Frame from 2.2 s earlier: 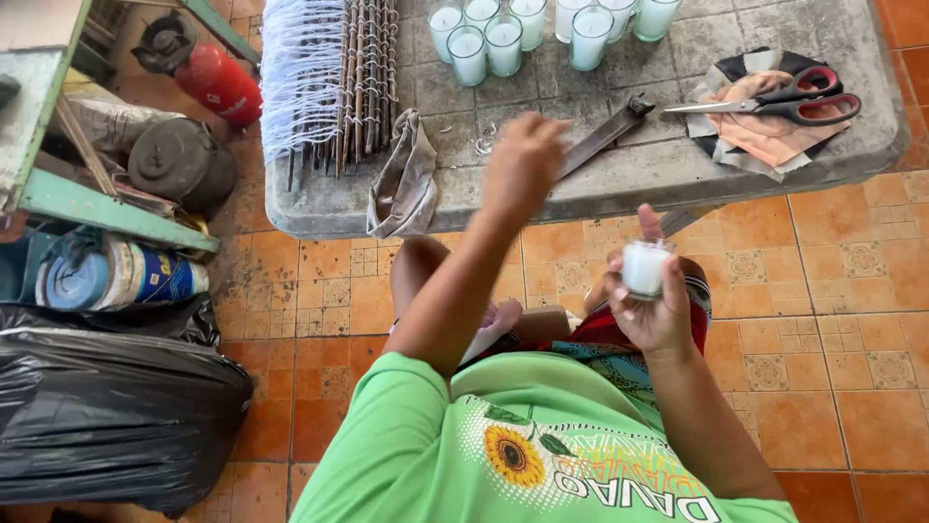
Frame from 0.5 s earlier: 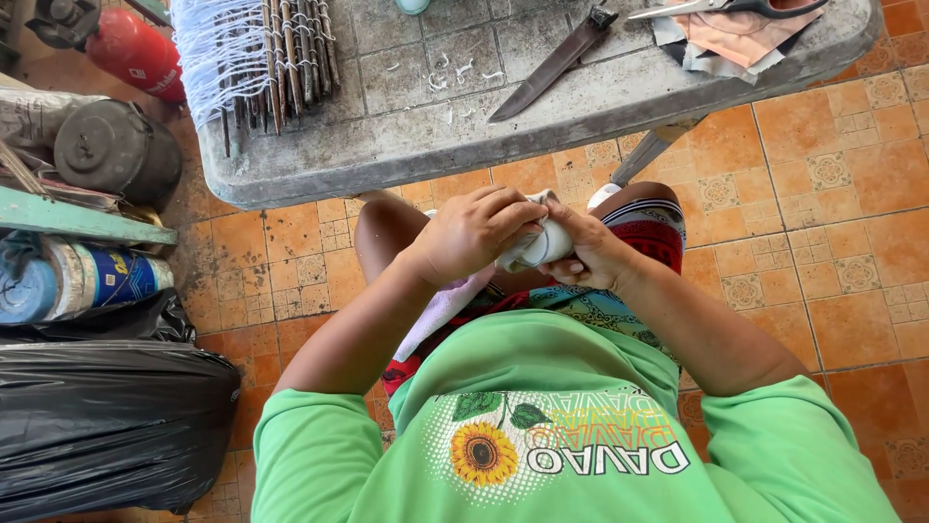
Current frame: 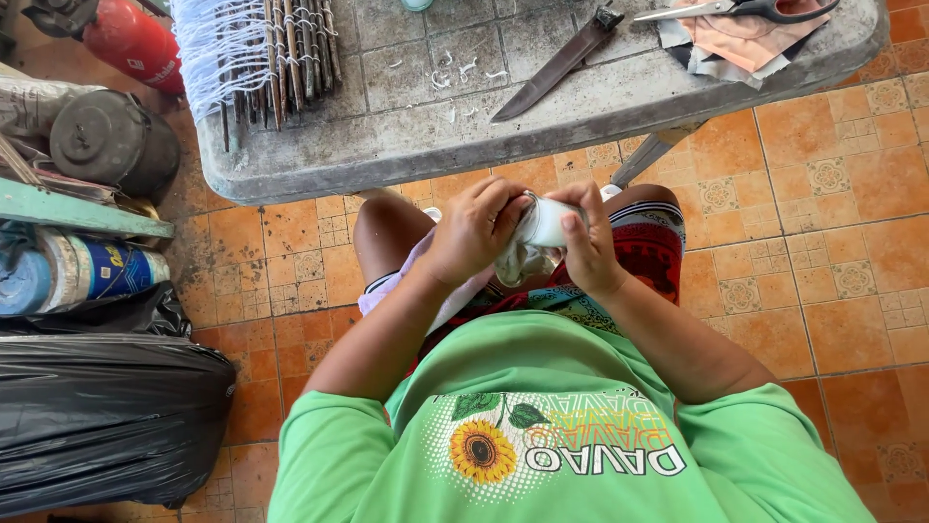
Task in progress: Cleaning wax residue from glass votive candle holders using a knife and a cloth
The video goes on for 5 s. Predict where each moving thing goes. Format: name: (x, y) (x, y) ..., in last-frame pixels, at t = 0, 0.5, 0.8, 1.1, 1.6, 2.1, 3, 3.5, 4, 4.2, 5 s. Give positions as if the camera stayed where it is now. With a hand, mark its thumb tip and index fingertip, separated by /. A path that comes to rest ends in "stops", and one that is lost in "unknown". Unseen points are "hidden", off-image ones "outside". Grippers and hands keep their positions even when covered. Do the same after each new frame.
glass votive candle: (550, 224) (547, 211) (552, 203) (540, 218) (551, 213) (532, 201) (585, 207) (567, 226) (543, 220) (545, 214) (554, 215)
grey-beige wiping cloth: (520, 256) (513, 235) (524, 247) (515, 216) (519, 258) (495, 233) (446, 217) (391, 200) (513, 224) (490, 209) (505, 209)
left hand: (526, 200)/(529, 193) (522, 193)/(522, 180) (520, 186)/(525, 176) (525, 205)/(529, 193) (507, 191)/(518, 182) (495, 194)/(504, 172) (410, 226)/(414, 213) (375, 201)/(370, 206) (509, 215)/(508, 194) (536, 227)/(544, 221) (509, 211)/(504, 194)
right hand: (572, 213)/(553, 197) (574, 169)/(530, 188) (586, 196)/(545, 181) (554, 157)/(526, 211) (564, 236)/(550, 183) (562, 172)/(522, 173) (603, 168)/(553, 191) (617, 210)/(568, 188) (571, 193)/(515, 187) (571, 194)/(526, 179) (525, 226)/(544, 188)

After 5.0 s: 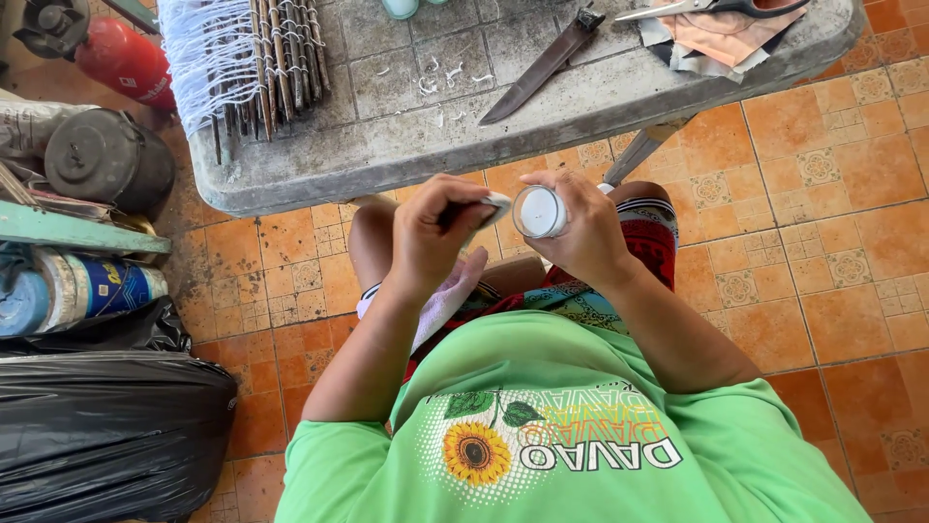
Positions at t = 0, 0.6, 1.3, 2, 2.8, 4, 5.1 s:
glass votive candle: (540, 212) (528, 215) (529, 261) (565, 199) (585, 201) (535, 239) (538, 229)
grey-beige wiping cloth: (491, 208) (476, 199) (527, 258) (496, 199) (521, 198) (525, 218) (498, 232)
left hand: (495, 209)/(488, 192) (458, 165)/(452, 155) (542, 244)/(532, 241) (490, 195)/(492, 171) (470, 187)/(481, 202) (521, 237)/(518, 217) (492, 211)/(491, 219)
right hand: (512, 224)/(528, 186) (510, 255)/(502, 195) (521, 310)/(511, 279) (545, 229)/(526, 183) (576, 229)/(551, 181) (552, 207)/(517, 255) (529, 257)/(542, 203)

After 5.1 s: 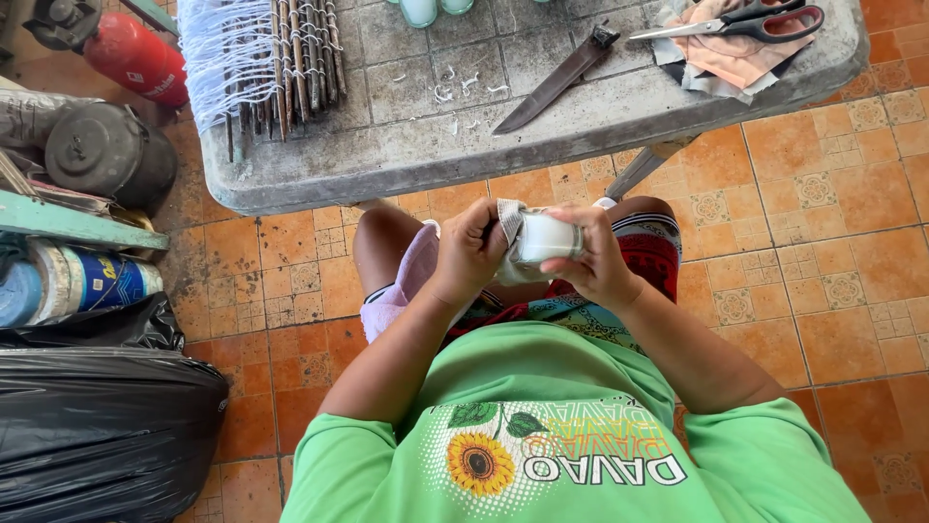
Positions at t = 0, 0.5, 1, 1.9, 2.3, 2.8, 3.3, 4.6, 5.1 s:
glass votive candle: (549, 238) (544, 239) (544, 240) (560, 222) (552, 241) (553, 215) (570, 217) (571, 226) (560, 231)
grey-beige wiping cloth: (509, 240) (508, 222) (509, 225) (487, 216) (509, 249) (503, 228) (498, 209) (471, 224) (550, 246)
left hand: (505, 219)/(504, 226) (502, 224)/(496, 231) (507, 225)/(499, 235) (463, 199)/(479, 216) (532, 230)/(532, 227) (531, 199)/(521, 209) (499, 197)/(501, 191) (453, 192)/(460, 184) (559, 241)/(560, 243)
right hand: (539, 266)/(553, 213) (567, 243)/(537, 213) (575, 218)/(533, 219) (528, 227)/(559, 187) (528, 272)/(529, 224) (538, 234)/(548, 195) (544, 233)/(556, 197) (543, 223)/(562, 195) (545, 224)/(551, 198)

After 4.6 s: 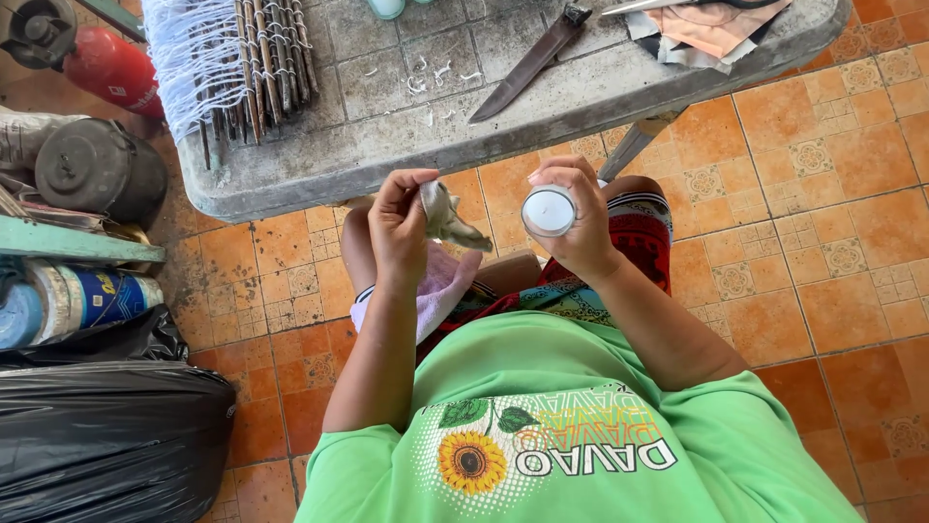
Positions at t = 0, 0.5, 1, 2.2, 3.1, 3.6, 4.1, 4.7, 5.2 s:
glass votive candle: (549, 212) (538, 218) (565, 189) (500, 211) (539, 151) outside outside stops
glass votive candle: outside outside outside outside outside outside outside outside (509, 19)
grey-beige wiping cloth: (449, 218) (526, 233) (419, 187) (471, 234) (395, 209) (370, 193) (371, 188) (375, 187) (388, 176)
left hand: (427, 186)/(433, 177) (535, 229)/(537, 231) (403, 159)/(399, 160) (490, 171)/(486, 162) (370, 121)/(362, 117) (343, 108)/(343, 99) (335, 99)/(334, 87) (335, 94)/(337, 88) (354, 76)/(350, 71)
right hand: (521, 211)/(536, 181) (524, 213)/(526, 185) (535, 213)/(546, 173) (490, 238)/(473, 201) (503, 165)/(529, 121) outside outside outside outside

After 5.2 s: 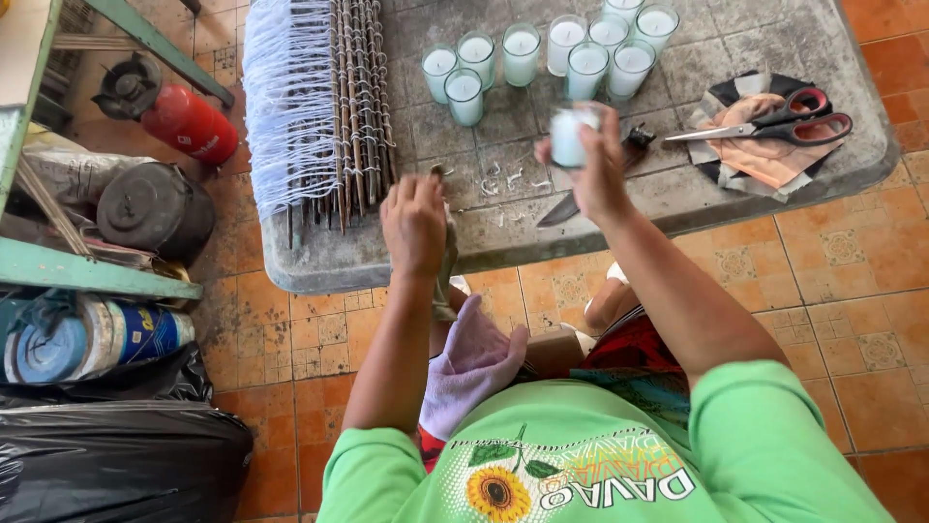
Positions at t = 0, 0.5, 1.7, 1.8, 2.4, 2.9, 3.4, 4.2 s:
glass votive candle: (573, 137) (633, 162) (638, 162) (641, 158) (667, 167) (668, 161) (443, 219) (449, 223)
grey-beige wiping cloth: (446, 261) (506, 259) (483, 220) (447, 211) (415, 189) stops
dark knife blade: (566, 206) (566, 206) (566, 206) (566, 206) (645, 160) (594, 153) (312, 295) (360, 271)
left hand: (439, 189)/(436, 185) (518, 240)/(528, 244) (467, 146)/(468, 126) (428, 145)/(423, 121) (610, 200)/(597, 170) (562, 202)/(556, 195) (358, 257)/(358, 252) (394, 239)/(404, 226)
right hand: (581, 124)/(580, 107) (649, 154)/(642, 130) (661, 157)/(659, 122) (650, 159)/(659, 112) (640, 169)/(691, 139) (638, 169)/(681, 141) (422, 252)/(423, 204) (419, 247)/(429, 204)

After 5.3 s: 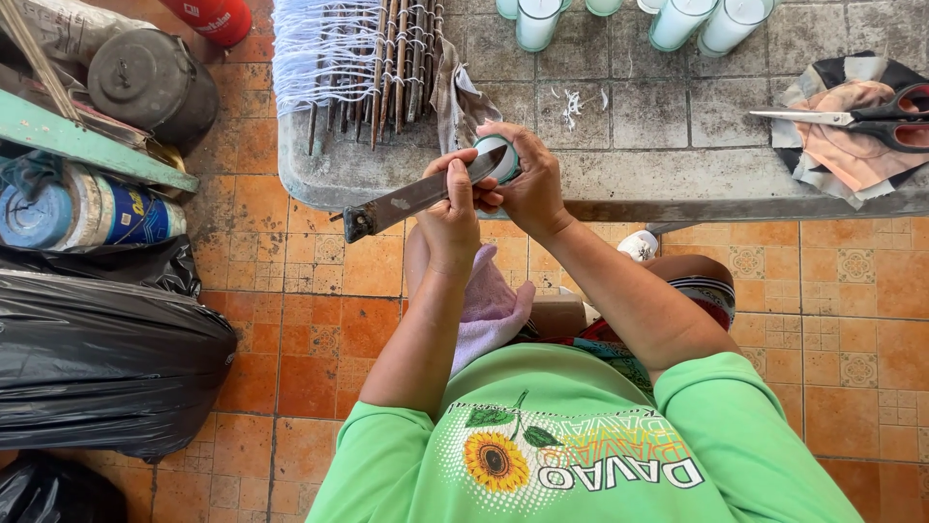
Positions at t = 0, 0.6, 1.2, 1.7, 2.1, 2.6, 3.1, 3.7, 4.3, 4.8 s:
glass votive candle: (496, 160) (493, 162) (492, 166) (563, 122) (567, 145) (539, 158) (570, 157) (491, 180) (483, 186) (482, 187)
dark knife blade: (421, 195) (419, 197) (419, 192) (416, 116) (409, 143) (527, 118) (600, 30) (386, 210) (394, 213) (404, 230)
left hand: (454, 164)/(470, 154) (456, 168)/(471, 159) (468, 173)/(480, 169) (442, 88)/(465, 77) (431, 112)/(448, 95) (523, 123)/(533, 104) (581, 48)/outside (431, 186)/(441, 181) (437, 191)/(447, 191) (445, 199)/(453, 193)
right hand: (470, 176)/(483, 131) (461, 185)/(467, 138) (468, 194)/(463, 151) (583, 102)/(552, 99) (565, 159)/(559, 96) (500, 195)/(521, 134) (542, 184)/(554, 118) (504, 200)/(466, 166) (500, 201)/(466, 173) (501, 203)/(465, 173)

